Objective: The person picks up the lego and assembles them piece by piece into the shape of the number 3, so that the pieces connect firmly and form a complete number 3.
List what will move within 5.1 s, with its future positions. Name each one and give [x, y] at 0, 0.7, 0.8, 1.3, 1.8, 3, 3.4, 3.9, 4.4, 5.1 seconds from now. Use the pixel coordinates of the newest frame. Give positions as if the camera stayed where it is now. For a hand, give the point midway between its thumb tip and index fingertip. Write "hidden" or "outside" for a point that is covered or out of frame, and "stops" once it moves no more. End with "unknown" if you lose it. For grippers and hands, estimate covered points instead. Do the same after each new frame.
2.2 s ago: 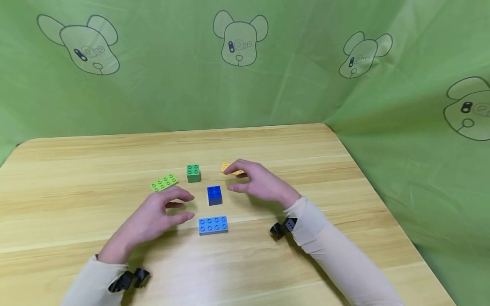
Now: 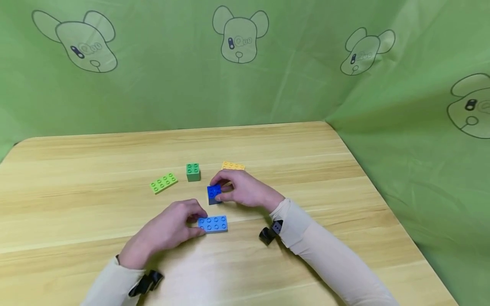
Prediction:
dark blue 2x2 lego brick: [214, 194] [220, 193] [221, 192] [221, 197] [220, 207] [219, 216] stops
right hand: [226, 191] [231, 189] [231, 190] [231, 194] [231, 205] [231, 218] stops

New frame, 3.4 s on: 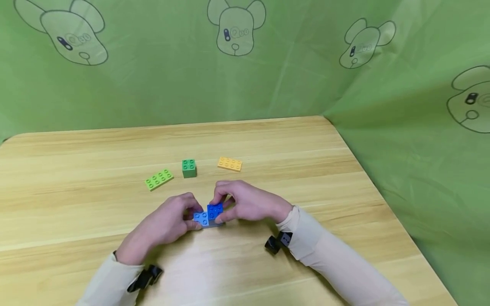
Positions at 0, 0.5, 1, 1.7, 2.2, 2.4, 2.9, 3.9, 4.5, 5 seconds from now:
left hand: [216, 219] [216, 219] [216, 219] [216, 219] [208, 205] [195, 190] [174, 176] [169, 177] [171, 181] [170, 182]

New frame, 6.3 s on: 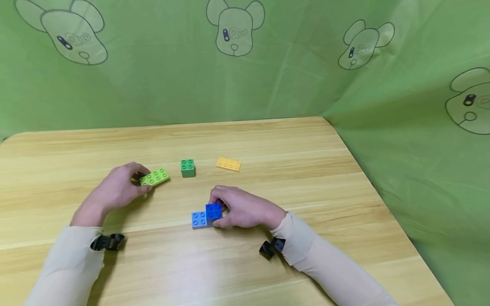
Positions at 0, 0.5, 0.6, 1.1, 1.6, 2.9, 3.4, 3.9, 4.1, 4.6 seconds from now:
lime green 2x4 lego plate: [155, 178] [155, 178] [155, 178] [158, 180] [161, 181] [165, 183] [170, 183] [171, 184] [174, 187] [184, 193]
left hand: [163, 181] [164, 180] [164, 181] [166, 183] [170, 182] [174, 185] [178, 185] [180, 187] [183, 188] [193, 195]

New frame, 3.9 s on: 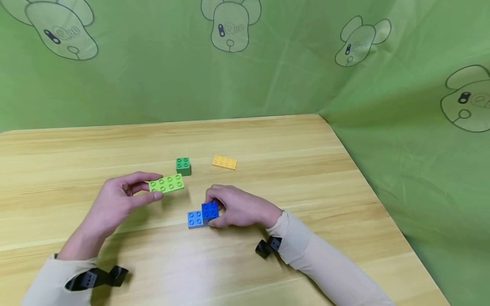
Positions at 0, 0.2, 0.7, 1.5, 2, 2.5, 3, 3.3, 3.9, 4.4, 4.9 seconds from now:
lime green 2x4 lego plate: [166, 184] [169, 187] [180, 193] [185, 194] [192, 198] [194, 203] [199, 207] stops
left hand: [175, 186] [178, 188] [189, 194] [195, 195] [200, 199] [202, 205] [207, 209] stops

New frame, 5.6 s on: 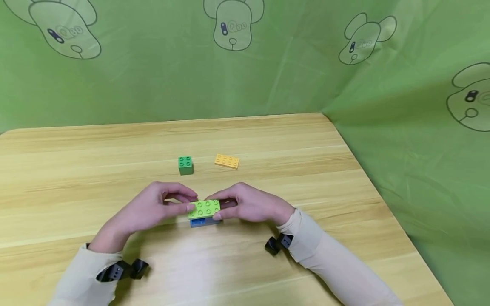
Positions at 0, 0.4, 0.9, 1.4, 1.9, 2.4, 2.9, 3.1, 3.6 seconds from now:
left hand: [208, 202] [196, 185] [189, 166] [187, 161] [194, 158] [196, 158] [201, 163] stops

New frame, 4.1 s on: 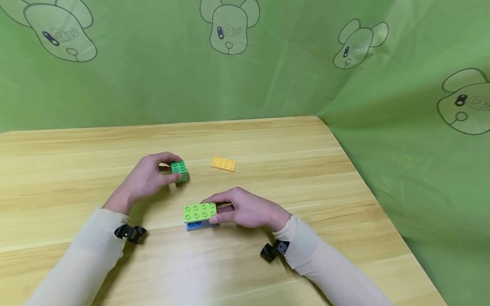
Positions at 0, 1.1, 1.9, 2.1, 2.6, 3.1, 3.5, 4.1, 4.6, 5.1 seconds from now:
dark green 2x2 lego brick: hidden [181, 171] [187, 176] [191, 179] [196, 184] [200, 191] [205, 194] [207, 202] stops

